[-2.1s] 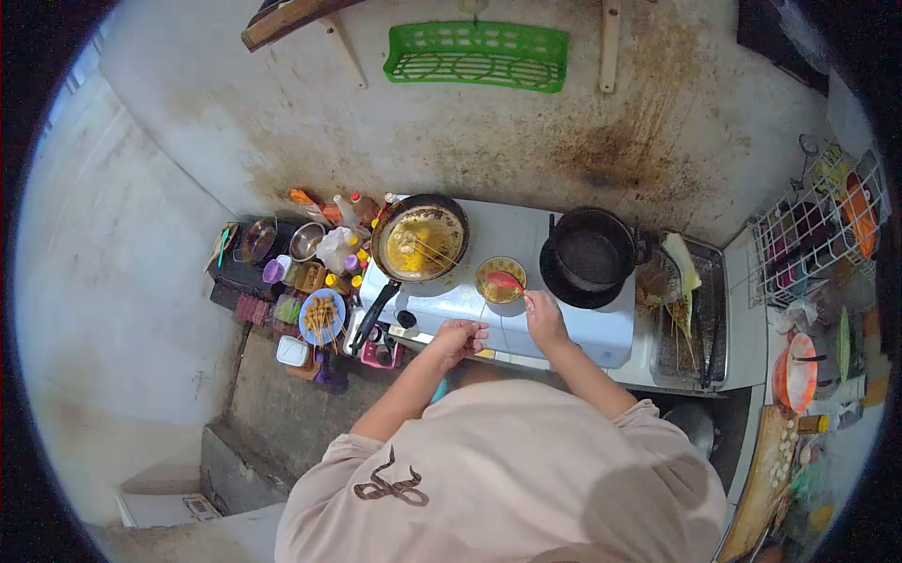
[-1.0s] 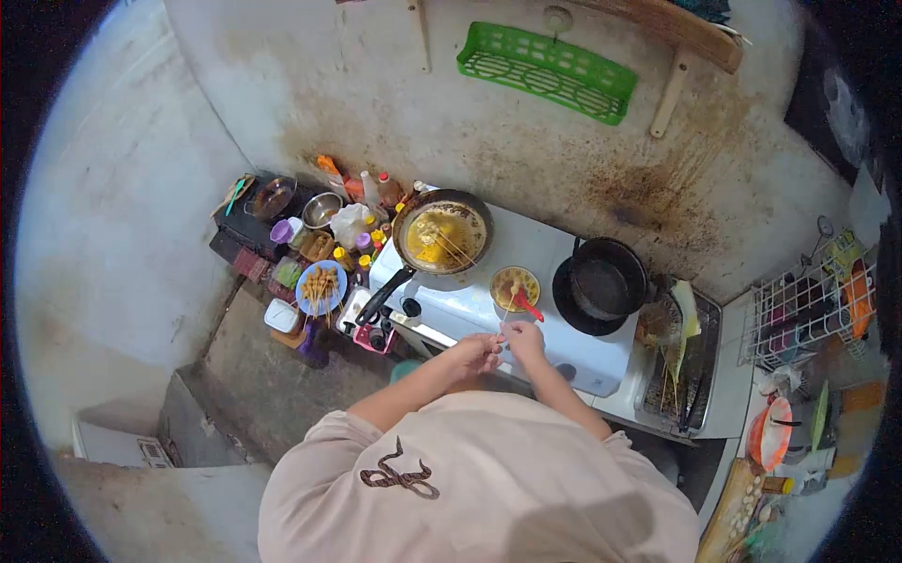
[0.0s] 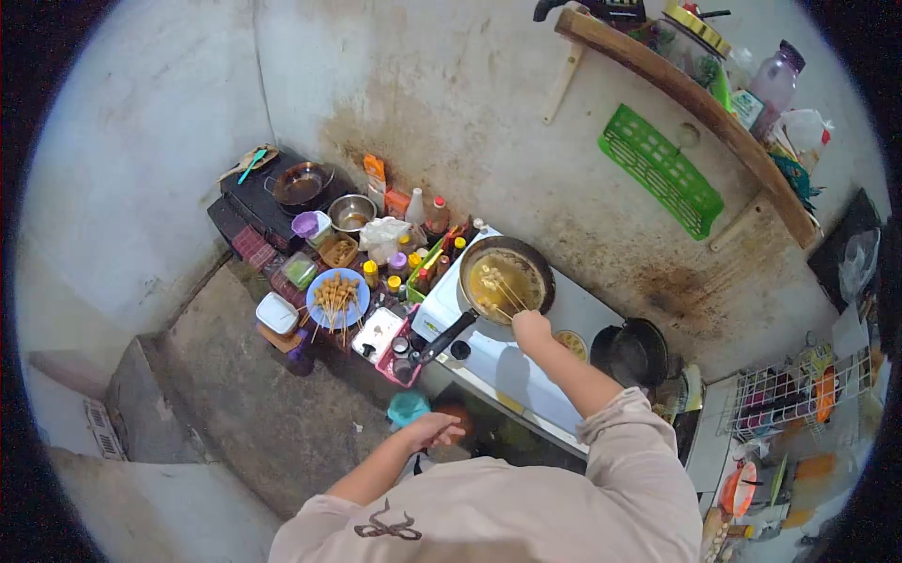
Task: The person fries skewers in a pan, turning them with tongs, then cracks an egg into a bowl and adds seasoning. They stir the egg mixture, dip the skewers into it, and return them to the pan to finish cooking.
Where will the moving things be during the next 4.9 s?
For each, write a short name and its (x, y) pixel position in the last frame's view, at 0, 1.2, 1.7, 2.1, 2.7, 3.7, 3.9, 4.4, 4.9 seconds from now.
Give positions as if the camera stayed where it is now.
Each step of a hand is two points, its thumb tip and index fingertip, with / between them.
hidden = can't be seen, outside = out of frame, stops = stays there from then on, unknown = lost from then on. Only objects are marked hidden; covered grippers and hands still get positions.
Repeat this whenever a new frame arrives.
clear plastic bag: hidden outside outside outside outside (735, 558) (738, 555) (731, 561) outside
left hand: (453, 419)/(458, 423) (627, 541)/(624, 541) (697, 539)/(705, 535) (749, 494)/(750, 496) (753, 493)/(752, 496) (749, 519)/(749, 521) (748, 521)/(748, 523) (746, 530)/(747, 532) (740, 560)/outside
right hand: (523, 327)/(524, 327) (684, 557)/(685, 553) outside (747, 562)/(749, 557) (761, 557)/(763, 554) outside (734, 555)/(734, 555) (732, 558)/(732, 558) outside

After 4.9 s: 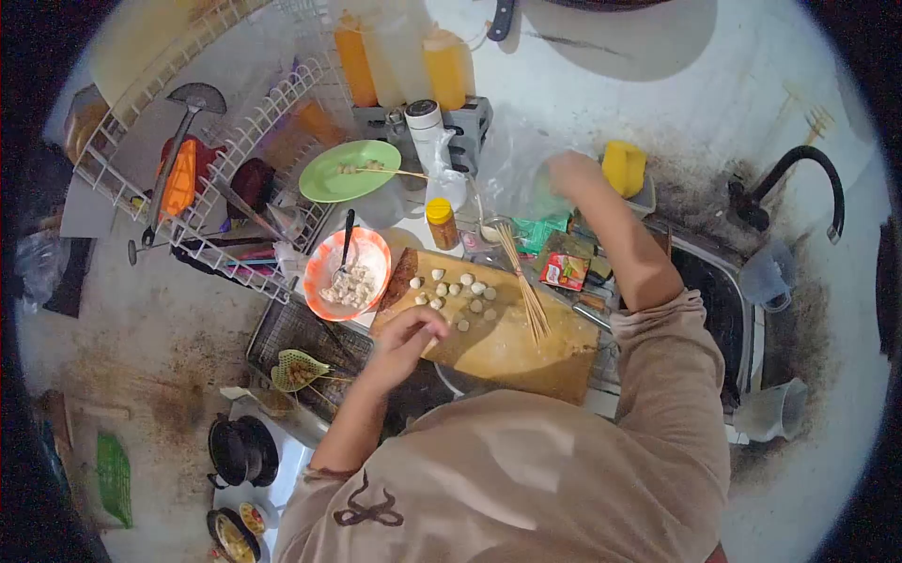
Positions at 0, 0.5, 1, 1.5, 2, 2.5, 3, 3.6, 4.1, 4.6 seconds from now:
clear plastic bag: (524, 172) (529, 209) stops
brown egg: hidden (582, 196) (462, 279) (357, 354) (345, 353) (401, 387) (388, 491) (248, 542) (241, 541) (240, 536)
long steel knife: (581, 308) (581, 308) (581, 308) (576, 308) (570, 307) (565, 306) (576, 324) (243, 512) (229, 548) (227, 547)
left hand: (433, 328)/(441, 330) (474, 332)/(482, 326) (421, 320)/(440, 311) (357, 335)/(365, 342) (333, 326)/(353, 339) (373, 359)/(408, 370) (371, 483)/(380, 475) (243, 548)/(247, 537) (235, 539)/(235, 531) (236, 537)/(236, 529)
right hand: (560, 180)/(558, 171) (572, 205)/(569, 188) (436, 350)/(410, 305) (390, 297)/(393, 287) (498, 283)/(504, 270) (589, 332)/(592, 315) (631, 345)/(632, 348) (299, 525)/(278, 507) (265, 551)/(247, 542) (266, 549)/(248, 541)

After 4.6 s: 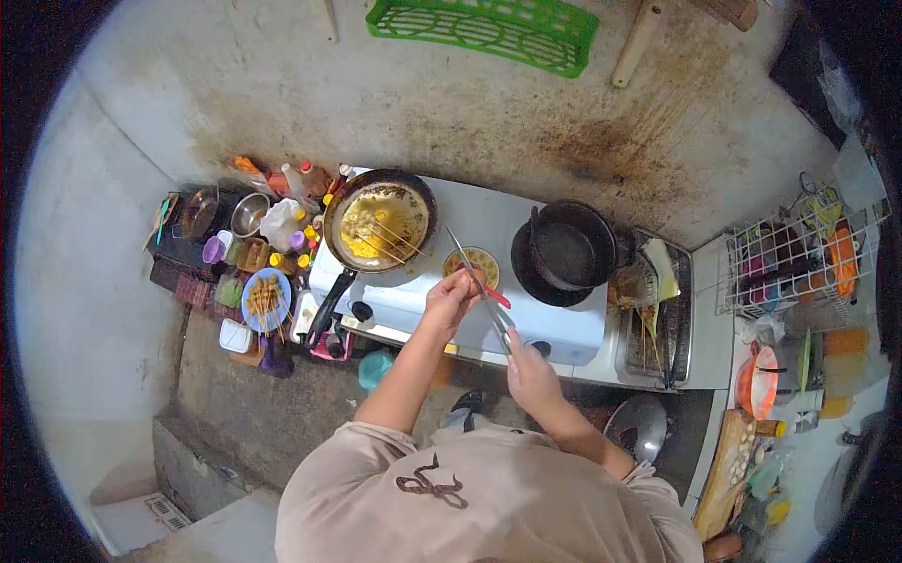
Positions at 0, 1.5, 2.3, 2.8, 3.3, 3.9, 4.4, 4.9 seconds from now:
brown egg: (467, 281) (514, 289) (700, 438) (653, 428) (498, 313) (468, 267) stops
long steel knife: (481, 290) (771, 483) (734, 519) (723, 524) stops
left hand: (467, 277)/(474, 271) (505, 283)/(514, 283) (704, 432)/(702, 431) (656, 433)/(649, 417) (499, 317)/(495, 305) (471, 274)/(460, 261) stops
right hand: (515, 365)/(515, 331) (733, 494)/(742, 492) (706, 525)/(719, 525) (670, 456)/(676, 440) (507, 325)/(501, 303) (474, 280)/(467, 261) (474, 281)/(472, 263) (476, 281)/(466, 259)

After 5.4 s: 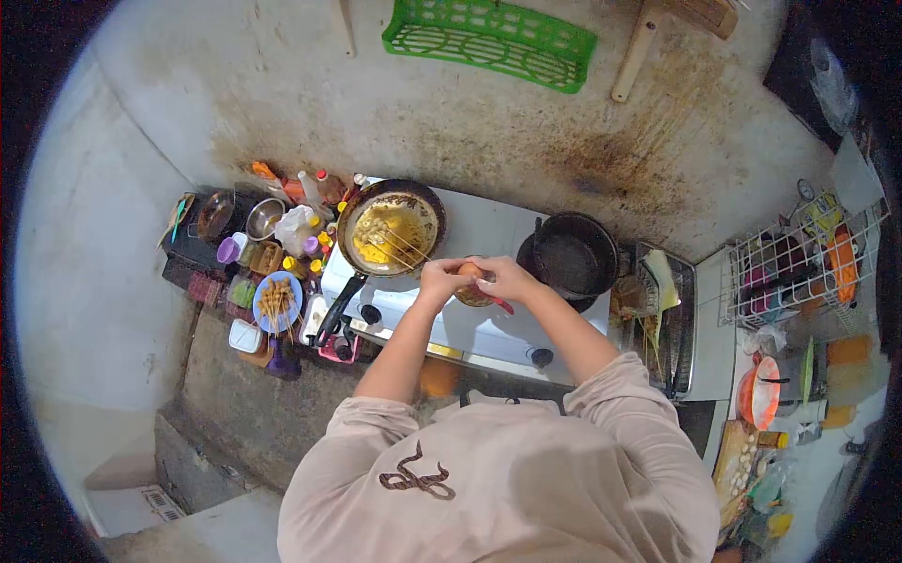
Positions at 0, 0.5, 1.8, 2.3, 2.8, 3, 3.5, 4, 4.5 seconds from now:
brown egg: (471, 272) (471, 270) (478, 265) (570, 303) outside outside outside hidden hidden
left hand: (474, 278)/(468, 264) (477, 276)/(468, 261) (472, 277)/(467, 253) (550, 313)/(558, 281) outside outside outside outside (708, 449)/(725, 439)
right hand: (480, 281)/(469, 261) (483, 279)/(474, 260) (492, 267)/(489, 250) (572, 348)/(613, 284) outside unknown

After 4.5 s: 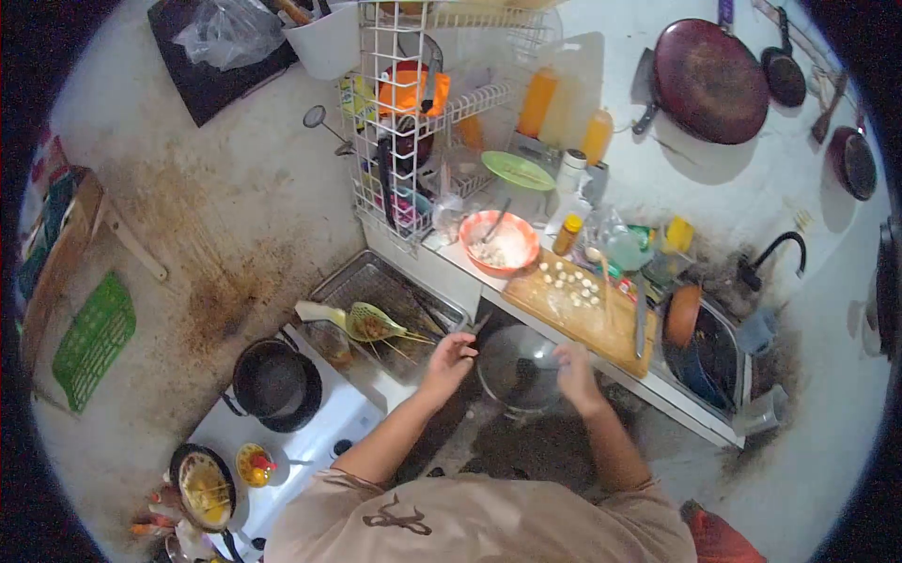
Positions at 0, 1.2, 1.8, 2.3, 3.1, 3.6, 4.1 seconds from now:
orange-rimmed bowl of flour dough: (499, 242) (562, 248) (602, 275) (593, 278) (487, 244) stops
red seasoning packet: hidden (481, 212) (481, 215) (477, 218) (387, 286) (231, 447) (223, 459)
left hand: (473, 363)/(472, 339) (481, 226)/(472, 223) (481, 224)/(473, 222) (480, 213)/(475, 213) (389, 292)/(376, 287) (234, 465)/(226, 457) (232, 479)/(226, 475)
right hand: (566, 365)/(559, 353) (598, 244)/(595, 245) (638, 277)/(633, 278) (631, 279)/(628, 279) (521, 255)/(522, 250) (273, 422)/(276, 423) (227, 453)/(228, 451)

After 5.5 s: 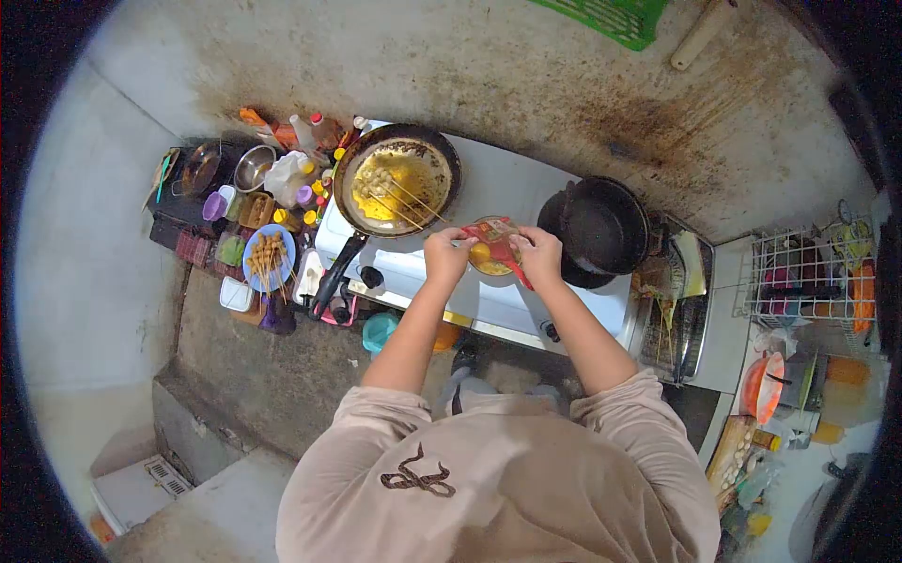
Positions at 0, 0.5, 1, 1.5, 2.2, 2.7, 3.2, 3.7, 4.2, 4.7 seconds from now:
red seasoning packet: (492, 235) (488, 238) (486, 238) (487, 241) (493, 240) (541, 273) (764, 395) (774, 465) (770, 464) (765, 463)
left hand: (474, 240)/(465, 237) (470, 244)/(464, 238) (469, 246)/(463, 239) (471, 249)/(463, 243) (472, 247)/(464, 245) (526, 267)/(528, 220) (761, 393)/(759, 386) (777, 461)/(786, 453) (757, 453)/(765, 445) (707, 409)/(717, 407)
right hand: (515, 238)/(516, 231) (513, 235)/(512, 227) (511, 238)/(511, 230) (513, 242)/(513, 233) (516, 244)/(518, 235) (564, 278)/(553, 278) (736, 427)/(729, 416) (762, 473)/(764, 472) (749, 456)/(750, 459) (771, 454)/(772, 450)

